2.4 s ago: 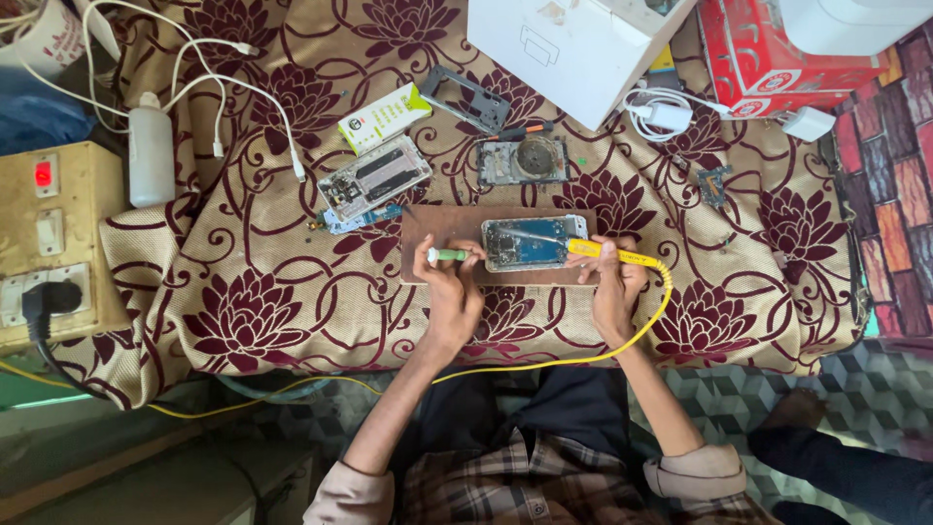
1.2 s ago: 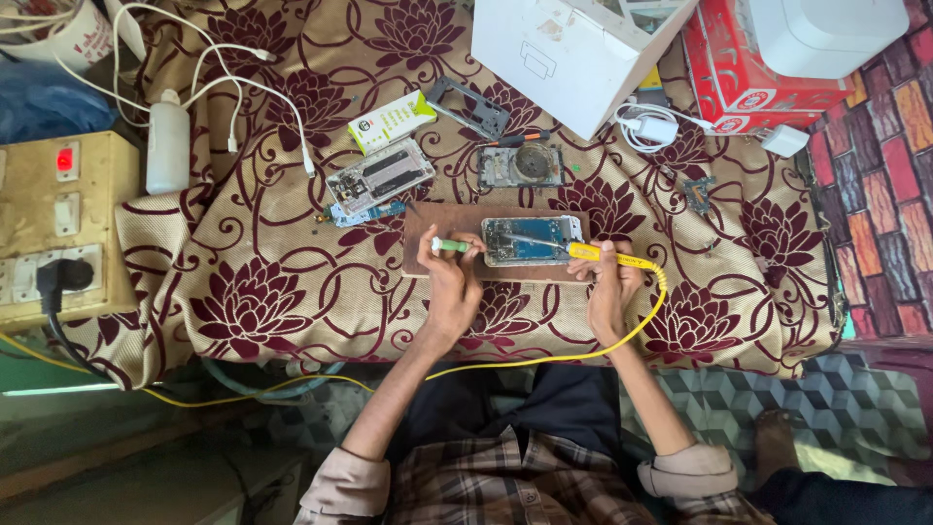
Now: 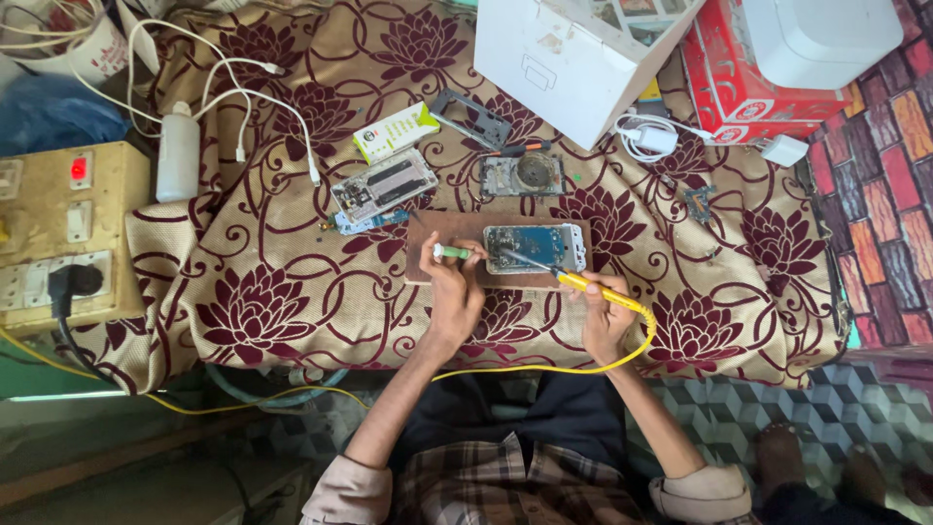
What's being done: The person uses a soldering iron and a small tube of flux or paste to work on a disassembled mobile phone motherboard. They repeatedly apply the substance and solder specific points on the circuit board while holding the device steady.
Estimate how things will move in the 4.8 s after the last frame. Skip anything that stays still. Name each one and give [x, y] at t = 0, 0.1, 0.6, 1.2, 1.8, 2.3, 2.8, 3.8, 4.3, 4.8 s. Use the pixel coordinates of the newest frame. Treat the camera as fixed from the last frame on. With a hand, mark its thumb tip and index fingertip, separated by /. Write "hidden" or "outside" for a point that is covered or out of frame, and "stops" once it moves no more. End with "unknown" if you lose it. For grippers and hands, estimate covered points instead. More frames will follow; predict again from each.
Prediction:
yellow soldering iron: [576, 281] [576, 276] [603, 232] [593, 200] [595, 188] [592, 193] [600, 193] [593, 260] [598, 269] [590, 273]
right hand: [590, 284]/[586, 274] [592, 283]/[588, 273] [620, 240]/[616, 234] [611, 194]/[590, 200] [610, 183]/[592, 189] [607, 187]/[589, 194] [615, 191]/[599, 191] [620, 257]/[603, 260] [626, 262]/[615, 265] [617, 265]/[604, 271]

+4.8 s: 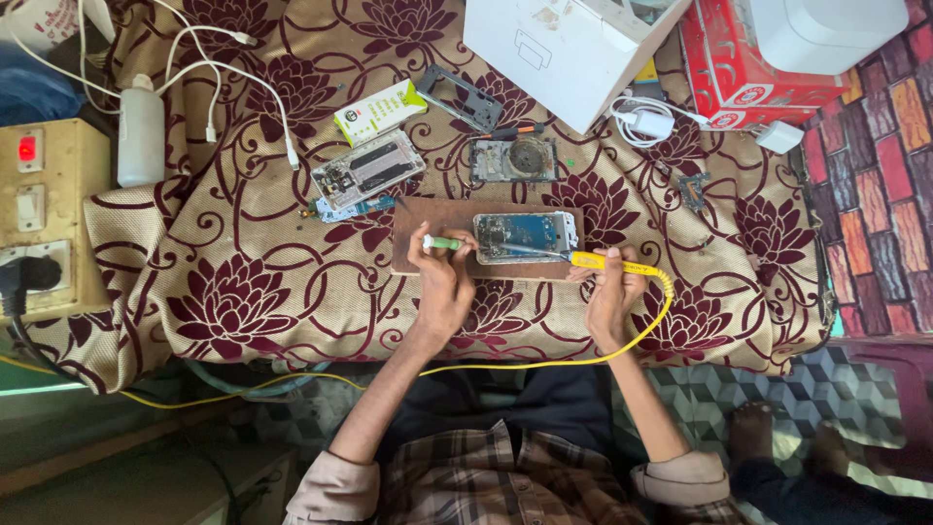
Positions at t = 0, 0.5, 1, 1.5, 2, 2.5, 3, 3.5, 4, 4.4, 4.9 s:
yellow soldering iron: [585, 260] [576, 273] [566, 268] [564, 265] [581, 273] [582, 264] [575, 276] [593, 275] [595, 260] [588, 261] [580, 278]
right hand: [612, 252]/[599, 258] [594, 266]/[596, 274] [579, 266]/[586, 272] [579, 266]/[579, 267] [608, 277]/[592, 266] [613, 287]/[596, 259] [585, 287]/[587, 272] [610, 275]/[604, 266] [618, 280]/[611, 263] [607, 273]/[602, 254] [601, 283]/[590, 273]

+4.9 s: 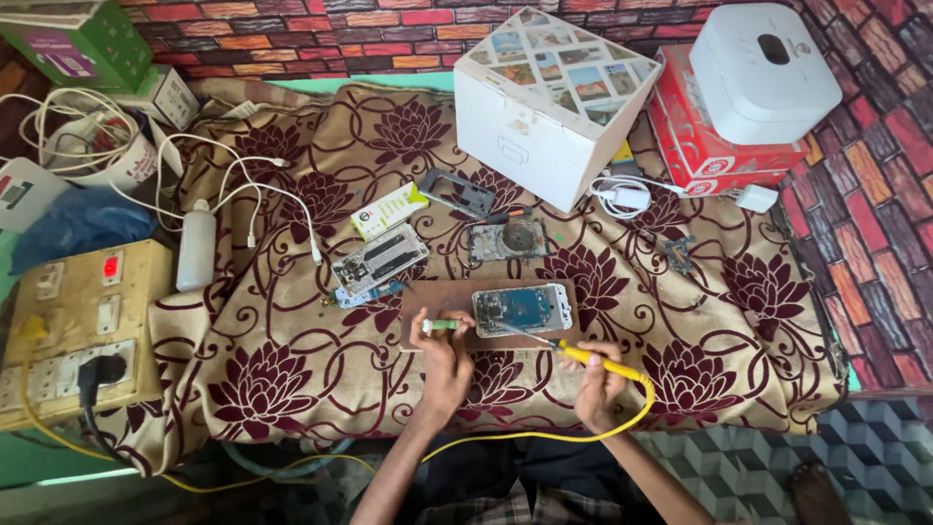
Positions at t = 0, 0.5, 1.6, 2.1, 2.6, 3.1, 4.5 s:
yellow soldering iron: [576, 353] [569, 357] [569, 363] [589, 324] [577, 257] [547, 268] [562, 267]
right hand: [595, 357]/[586, 348] [584, 364]/[577, 352] [584, 368]/[576, 356] [615, 332]/[601, 326] [590, 259]/[580, 263] [567, 265]/[558, 268] [577, 265]/[573, 272]

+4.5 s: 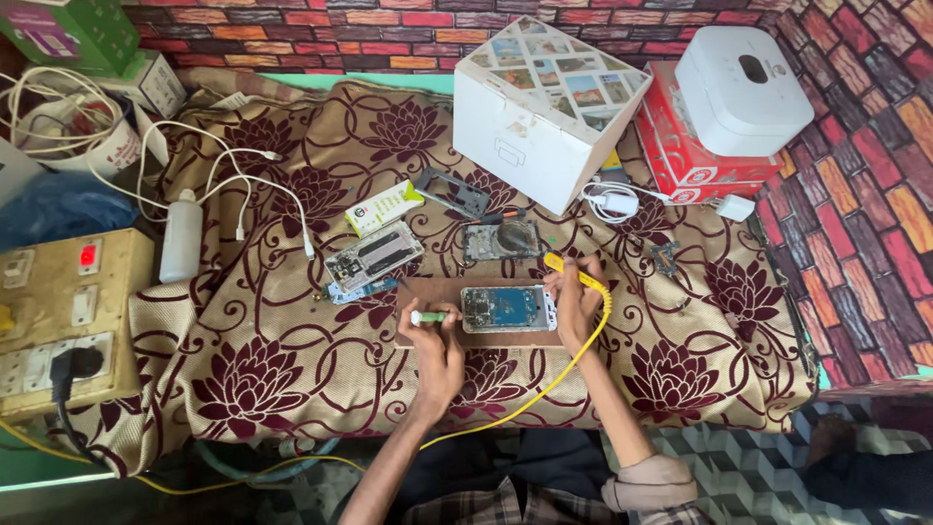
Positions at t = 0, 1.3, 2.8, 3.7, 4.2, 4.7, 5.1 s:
yellow soldering iron: [555, 262] [576, 322] [554, 293] [562, 310] [563, 295] [551, 282] [565, 294]
left hand: [450, 318]/[423, 301] [446, 324]/[424, 302] [448, 323]/[429, 303] [446, 320]/[429, 306] [449, 322]/[431, 307] [447, 325]/[429, 310] [457, 326]/[444, 308]
right hand: [571, 261]/[566, 268] [607, 315]/[584, 314] [565, 279]/[562, 296] [571, 292]/[577, 321] [576, 278]/[574, 296] [564, 268]/[574, 290] [576, 278]/[588, 279]

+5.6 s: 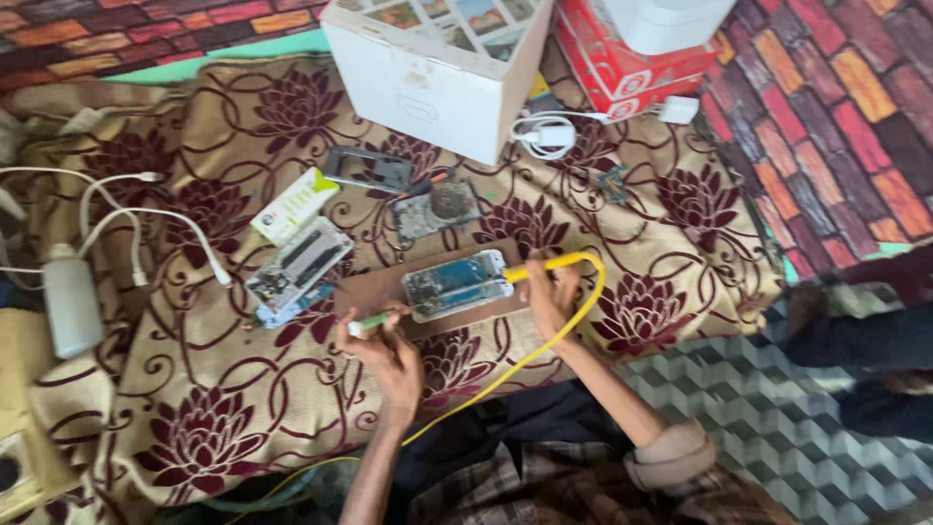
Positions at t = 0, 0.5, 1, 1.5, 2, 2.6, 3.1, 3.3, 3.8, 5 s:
right hand: [530, 265]/[530, 265] [543, 262]/[537, 281] [551, 264]/[531, 277] [553, 262]/[542, 271] [553, 266]/[533, 269] [546, 269]/[535, 280] [542, 273]/[529, 282] [539, 273]/[528, 284] [545, 272]/[531, 279] [546, 278]/[534, 286]

